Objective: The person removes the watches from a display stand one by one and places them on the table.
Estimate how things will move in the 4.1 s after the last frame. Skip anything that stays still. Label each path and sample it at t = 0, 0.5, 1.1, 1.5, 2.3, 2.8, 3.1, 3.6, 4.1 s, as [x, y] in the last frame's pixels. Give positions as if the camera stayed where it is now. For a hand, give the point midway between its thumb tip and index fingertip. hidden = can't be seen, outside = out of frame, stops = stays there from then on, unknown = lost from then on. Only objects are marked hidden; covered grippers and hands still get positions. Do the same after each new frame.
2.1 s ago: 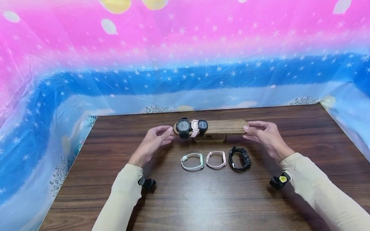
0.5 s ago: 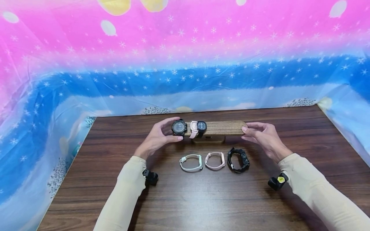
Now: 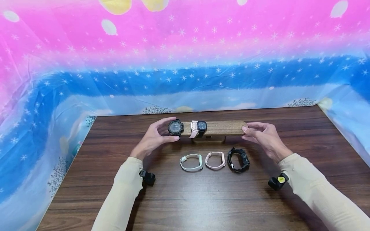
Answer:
large round black sports watch: [176, 128] [170, 130] [164, 135] [179, 148] [226, 173] [243, 183] [245, 185] [248, 188] [249, 188]
left hand: [174, 128] [169, 128] [163, 134] [178, 147] [226, 171] [241, 179] [243, 183] [245, 187] [245, 187]

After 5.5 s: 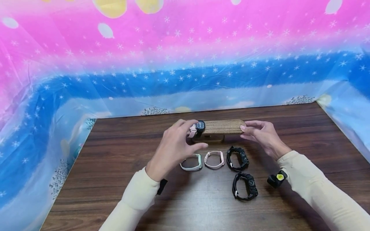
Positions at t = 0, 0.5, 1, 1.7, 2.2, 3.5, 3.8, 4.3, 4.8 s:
pink square-faced watch: [193, 128] [193, 128] [193, 128] [192, 127] [192, 127] [184, 128] [182, 127] [175, 128] [168, 130]
left hand: [198, 133] [187, 125] [188, 127] [191, 128] [191, 128] [184, 129] [181, 129] [175, 130] [167, 132]

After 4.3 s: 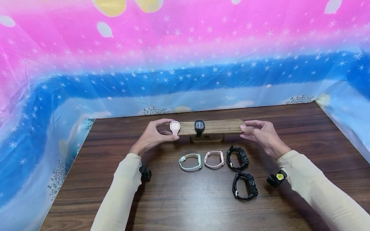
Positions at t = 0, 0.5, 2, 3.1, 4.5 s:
pink square-faced watch: [175, 128] [167, 130] [197, 165] [216, 179] [215, 181]
left hand: [175, 129] [167, 132] [194, 165] [209, 180] [209, 165]

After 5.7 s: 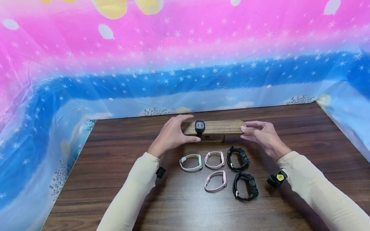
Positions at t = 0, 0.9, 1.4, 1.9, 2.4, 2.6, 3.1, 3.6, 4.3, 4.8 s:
small black square-faced watch: [200, 127] [199, 127] [197, 127] [188, 127] [180, 128] [176, 128] [172, 129] [164, 133] [175, 163] [187, 177]
left hand: [193, 127] [198, 128] [195, 128] [188, 128] [182, 129] [178, 129] [172, 130] [166, 134] [175, 164] [185, 177]

